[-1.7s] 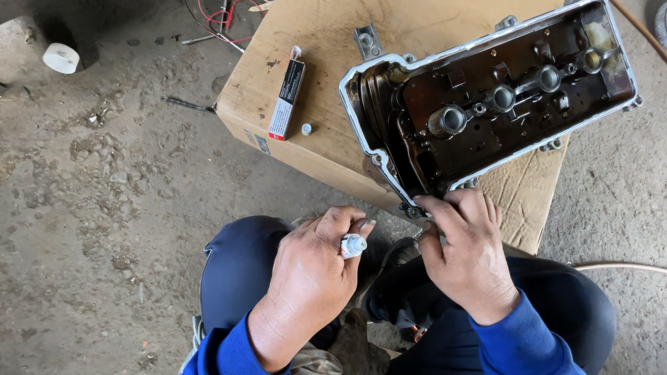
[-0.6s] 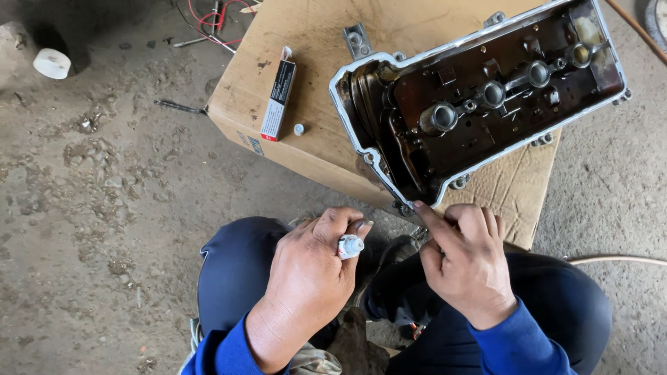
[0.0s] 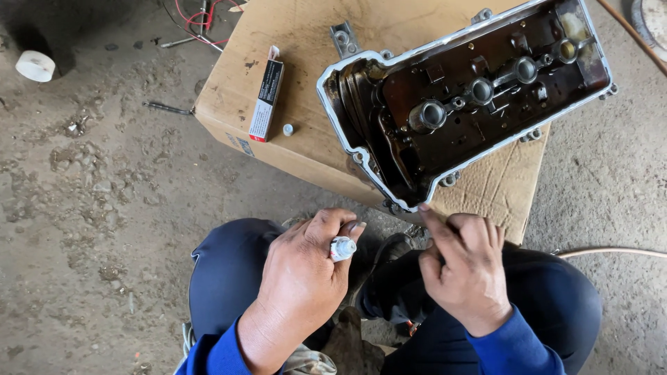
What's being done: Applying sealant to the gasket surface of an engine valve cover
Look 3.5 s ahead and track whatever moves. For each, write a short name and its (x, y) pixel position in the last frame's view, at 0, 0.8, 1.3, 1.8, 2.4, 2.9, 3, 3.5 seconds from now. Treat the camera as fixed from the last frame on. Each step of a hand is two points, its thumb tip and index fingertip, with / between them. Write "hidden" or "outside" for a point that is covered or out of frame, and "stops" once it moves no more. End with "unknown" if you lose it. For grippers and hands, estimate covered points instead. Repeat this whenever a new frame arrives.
silver-white sealant tube: (341, 249) (341, 249) (336, 249) (365, 257) (376, 253) (352, 246) stops
left hand: (356, 233)/(350, 224) (356, 232)/(350, 222) (353, 231)/(349, 220) (381, 244)/(377, 233) (380, 250)/(376, 236) (362, 232)/(357, 226) stops
right hand: (437, 245)/(427, 206) (431, 246)/(411, 214) (433, 249)/(415, 224) (421, 293)/(421, 243) (407, 299)/(402, 246) (420, 260)/(418, 219) (428, 253)/(431, 208) (448, 229)/(447, 182)

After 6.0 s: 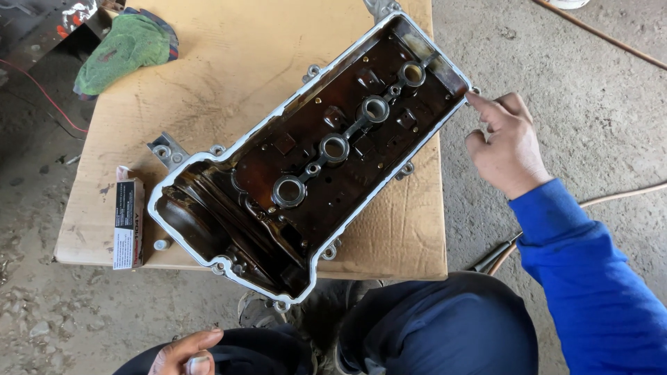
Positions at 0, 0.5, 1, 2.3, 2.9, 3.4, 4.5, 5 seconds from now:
right hand: (477, 134)/(470, 96) (482, 124)/(474, 95) (482, 123)/(468, 99) (486, 116)/(464, 99) (482, 117)/(459, 106) (484, 113)/(458, 104) (476, 122)/(445, 108) (475, 121)/(444, 110)

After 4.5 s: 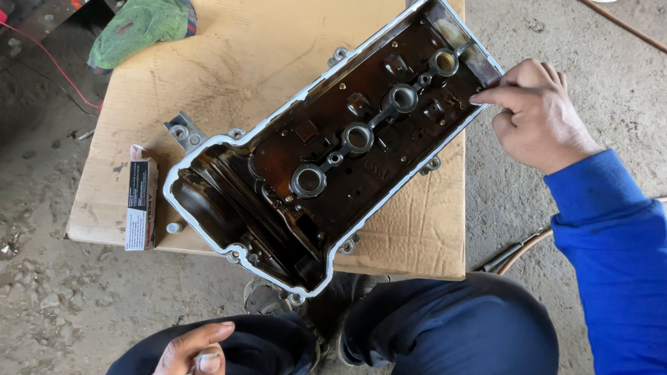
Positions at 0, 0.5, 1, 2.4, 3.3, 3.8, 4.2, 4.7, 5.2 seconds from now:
silver-white sealant tube: (197, 366) (194, 371) outside (294, 281) (283, 281) (250, 305) (253, 309) (250, 310) (249, 313)
left hand: (215, 349)/(226, 327) (219, 350)/(224, 327) (221, 358)/(223, 327) (300, 260)/(288, 240) (290, 258)/(285, 226) (257, 250)/(268, 224) (272, 254)/(268, 231) (270, 259)/(269, 232) (264, 255)/(265, 229)
right hand: (508, 113)/(476, 97) (508, 112)/(475, 99) (505, 113)/(477, 98) (328, 370)/(310, 298) (484, 181)/(448, 146) (480, 65)/(455, 43) (469, 69)/(443, 48) (478, 66)/(450, 45) (477, 71)/(449, 51)

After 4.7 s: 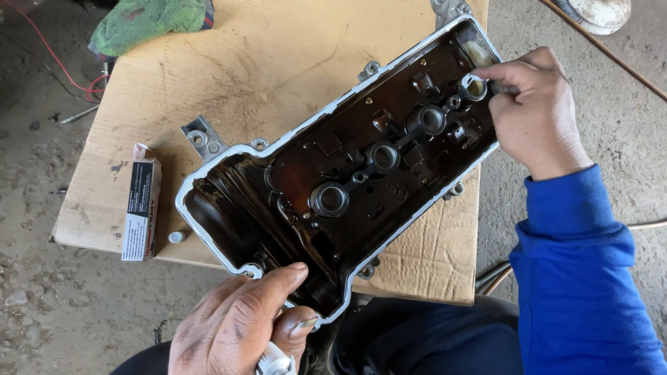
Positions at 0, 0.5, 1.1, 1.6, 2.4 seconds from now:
left hand: (298, 301)/(295, 269) (291, 296)/(291, 265) stops
right hand: (504, 96)/(477, 73) (502, 102)/(475, 78) (496, 105)/(471, 92) (510, 102)/(486, 94) (511, 105)/(487, 88)

